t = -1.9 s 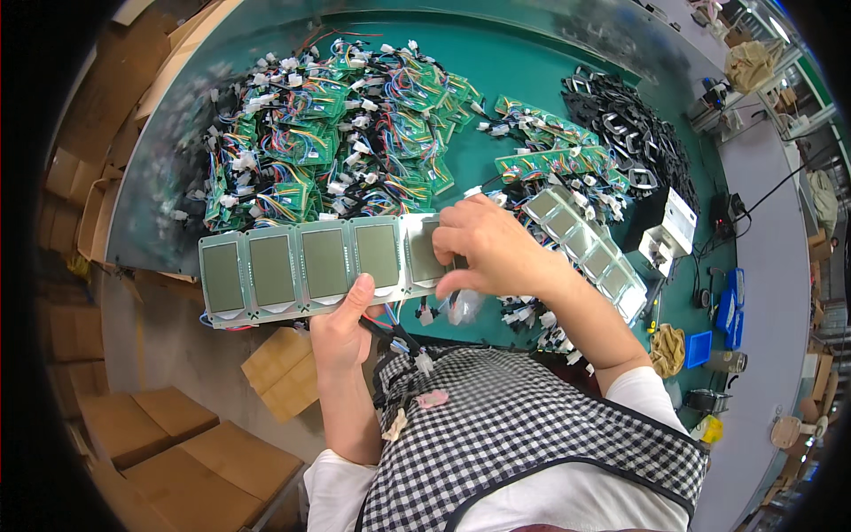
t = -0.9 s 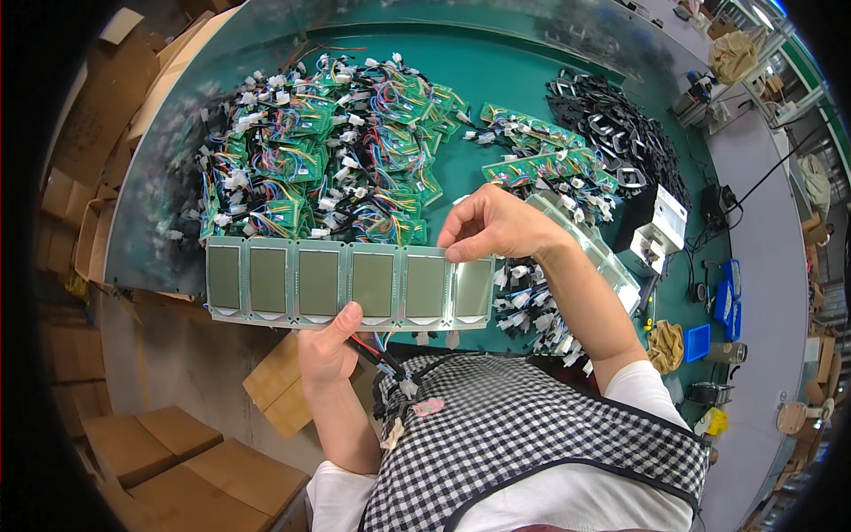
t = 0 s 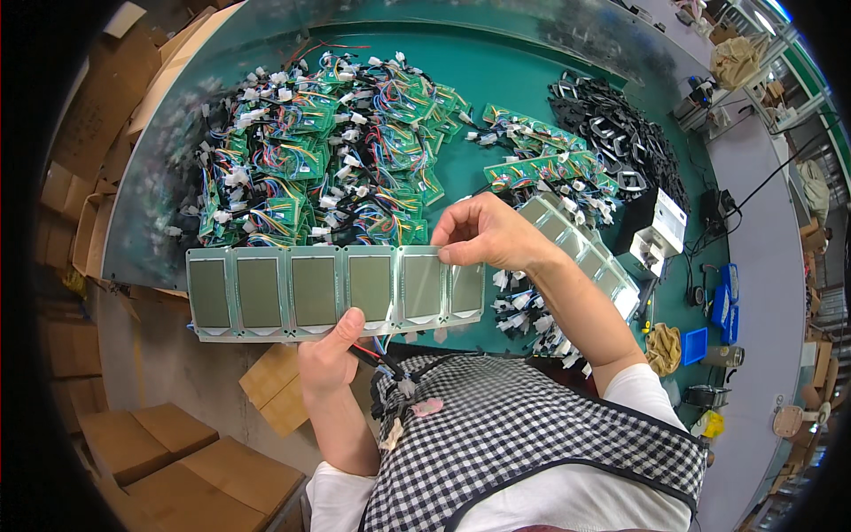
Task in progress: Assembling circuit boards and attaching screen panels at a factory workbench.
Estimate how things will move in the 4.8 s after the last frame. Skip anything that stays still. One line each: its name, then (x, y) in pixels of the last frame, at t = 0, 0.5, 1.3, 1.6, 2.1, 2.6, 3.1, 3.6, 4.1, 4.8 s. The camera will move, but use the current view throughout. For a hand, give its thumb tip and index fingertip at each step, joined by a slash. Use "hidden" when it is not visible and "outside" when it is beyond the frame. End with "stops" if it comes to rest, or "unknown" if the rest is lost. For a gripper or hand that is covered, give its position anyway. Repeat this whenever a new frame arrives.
green circuit board strip with LCD screens and wires: (340, 289) (346, 286) (317, 282) (321, 286) (321, 276) (318, 277) (317, 302) (310, 294) (339, 291) (376, 278)
left hand: (352, 309)/(345, 278) (379, 305)/(366, 272) (322, 306)/(314, 280) (329, 306)/(319, 279) (307, 306)/(298, 275) (307, 311)/(295, 277) (332, 322)/(307, 290) (331, 306)/(313, 286) (382, 309)/(374, 288) (424, 313)/(424, 304)
right hand: (443, 260)/(440, 253) (411, 277)/(440, 244) (423, 254)/(415, 219) (427, 268)/(422, 246) (453, 265)/(443, 258) (454, 265)/(449, 256) (454, 245)/(450, 246) (422, 282)/(424, 278) (442, 281)/(452, 261) (381, 318)/(406, 288)

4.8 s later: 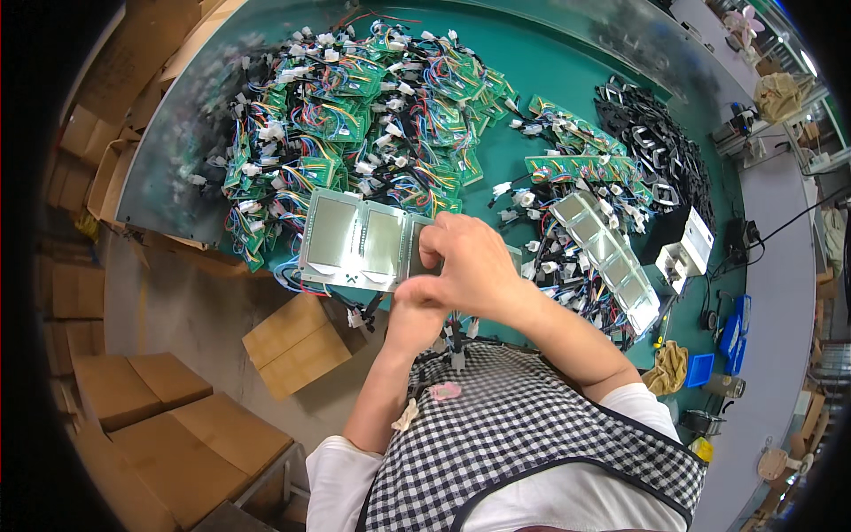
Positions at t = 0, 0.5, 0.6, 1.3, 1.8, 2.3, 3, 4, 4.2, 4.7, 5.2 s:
green circuit board strip with LCD screens and wires: (410, 250) (415, 252) (417, 255) (434, 263) (432, 264) (430, 266) (413, 267) (397, 250) (380, 250) (388, 250) (343, 246)
left hand: (453, 293)/(454, 284) (460, 298)/(449, 265) (463, 303)/(455, 270) (452, 303)/(449, 269) (454, 307)/(453, 271) (456, 309)/(456, 278) (450, 298)/(447, 272) (441, 277)/(434, 250) (417, 268)/(418, 258) (432, 270)/(423, 250) (349, 249)/(361, 247)
right hand: (411, 292)/(442, 264) (436, 298)/(450, 266) (439, 293)/(453, 264) (462, 246)/(457, 239) (463, 249)/(459, 239) (457, 249)/(453, 239) (418, 262)/(455, 233) (431, 228)/(438, 226) (436, 257)/(441, 255) (418, 227)/(425, 224) (475, 281)/(488, 274)

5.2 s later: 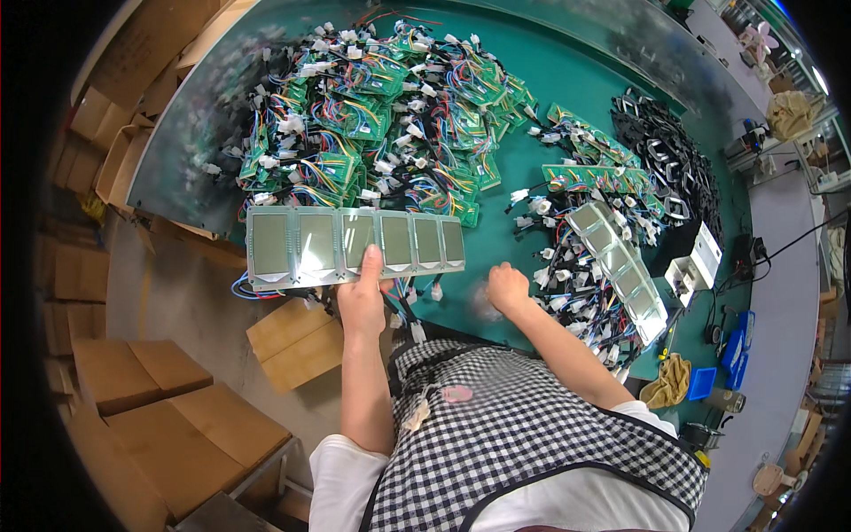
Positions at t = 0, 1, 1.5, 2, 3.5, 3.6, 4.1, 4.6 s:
green circuit board strip with LCD screens and wires: (362, 245) (434, 261) (441, 263) (456, 272) (457, 271) (453, 272) (441, 269) (339, 257)
left hand: (368, 247)/(378, 246) (467, 296)/(465, 283) (471, 292)/(470, 280) (477, 304)/(479, 300) (479, 308)/(484, 299) (479, 312)/(481, 295) (475, 303)/(474, 290) (343, 261)/(341, 252)
right hand: (486, 286)/(499, 279) (432, 283)/(451, 262) (438, 257)/(452, 246) (462, 245)/(458, 239) (466, 246)/(466, 240) (463, 245)/(463, 241) (426, 269)/(461, 242) (482, 278)/(492, 270)

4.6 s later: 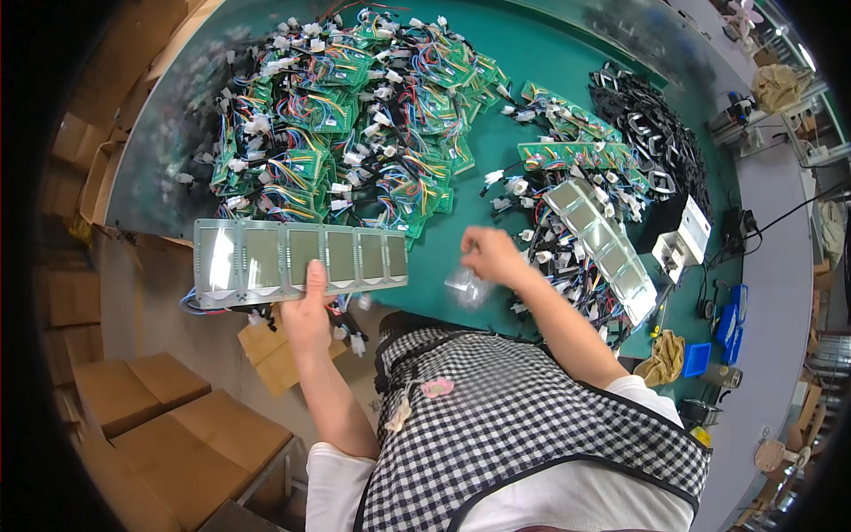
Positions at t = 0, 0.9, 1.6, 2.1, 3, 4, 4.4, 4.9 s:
green circuit board strip with LCD screens and wires: (308, 258) (406, 259) (425, 269) (431, 270) (432, 265) hidden hidden hidden
left hand: (312, 262)/(311, 252) (444, 294)/(440, 274) (458, 288)/(453, 272) (462, 288)/(455, 272) (463, 294)/(456, 275) (663, 233)/(651, 195) (734, 371)/(736, 339) (771, 381)/(772, 357)
right hand: (460, 266)/(470, 256) (372, 236)/(365, 206) (387, 247)/(399, 234) (372, 251)/(405, 238) (383, 240)/(409, 232) (760, 475)/(754, 448) (716, 531)/(717, 509) (714, 527)/(715, 507)

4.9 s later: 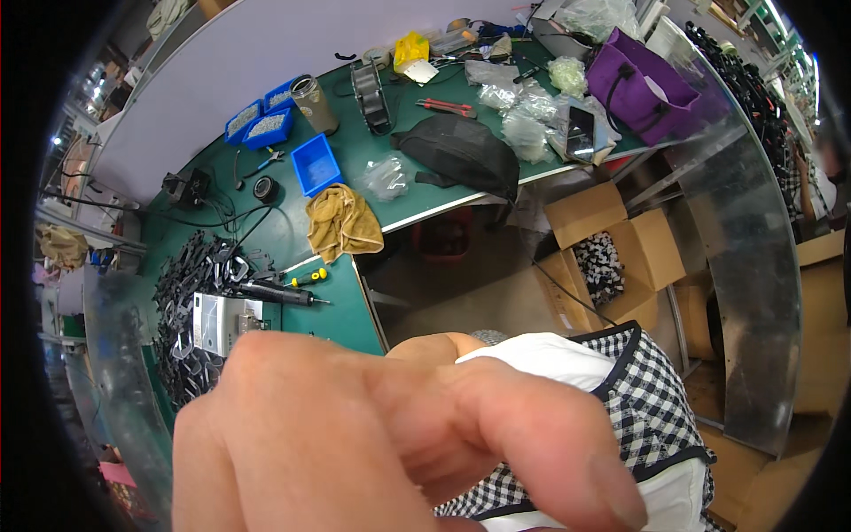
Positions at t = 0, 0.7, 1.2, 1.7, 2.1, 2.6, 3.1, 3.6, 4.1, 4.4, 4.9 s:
green circuit board strip with LCD screens and wires: hidden hidden (294, 489) (317, 507) (279, 508) (356, 504) outside outside outside outside outside
left hand: (212, 520)/(189, 479) outside outside/(190, 521) outside/(255, 526) outside outside outside outside outside outside outside
right hand: (508, 477)/(422, 468) (393, 513)/(350, 493) (294, 490)/(280, 476) (322, 497)/(304, 491) (297, 476)/(279, 466) (298, 478)/(262, 473) (314, 484)/(301, 480) (337, 504)/(324, 500) (321, 495)/(307, 491) (358, 529)/(341, 526) outside

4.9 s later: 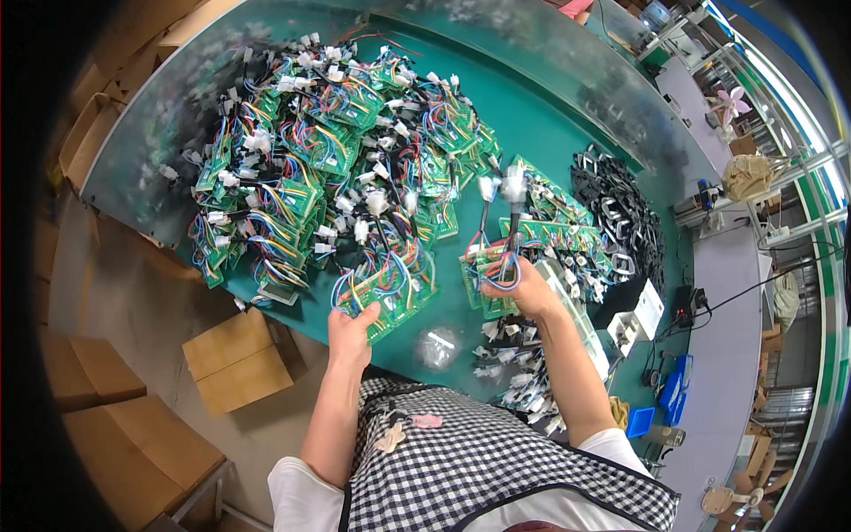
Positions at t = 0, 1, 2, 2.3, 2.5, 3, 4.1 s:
green circuit board strip with LCD screens and wires: (388, 293) (368, 298) (358, 305) (355, 293) stops
left hand: (383, 307)/(373, 283) (365, 312)/(360, 298) (386, 323)/(350, 301) (374, 297)/(343, 279) (384, 308)/(351, 288) (367, 303)/(338, 284) (382, 319)/(353, 290)
right hand: (476, 289)/(476, 256) (379, 315)/(388, 283) (360, 313)/(354, 291) (359, 301)/(354, 279) (372, 309)/(368, 284) (368, 324)/(364, 300) (380, 339)/(375, 331)

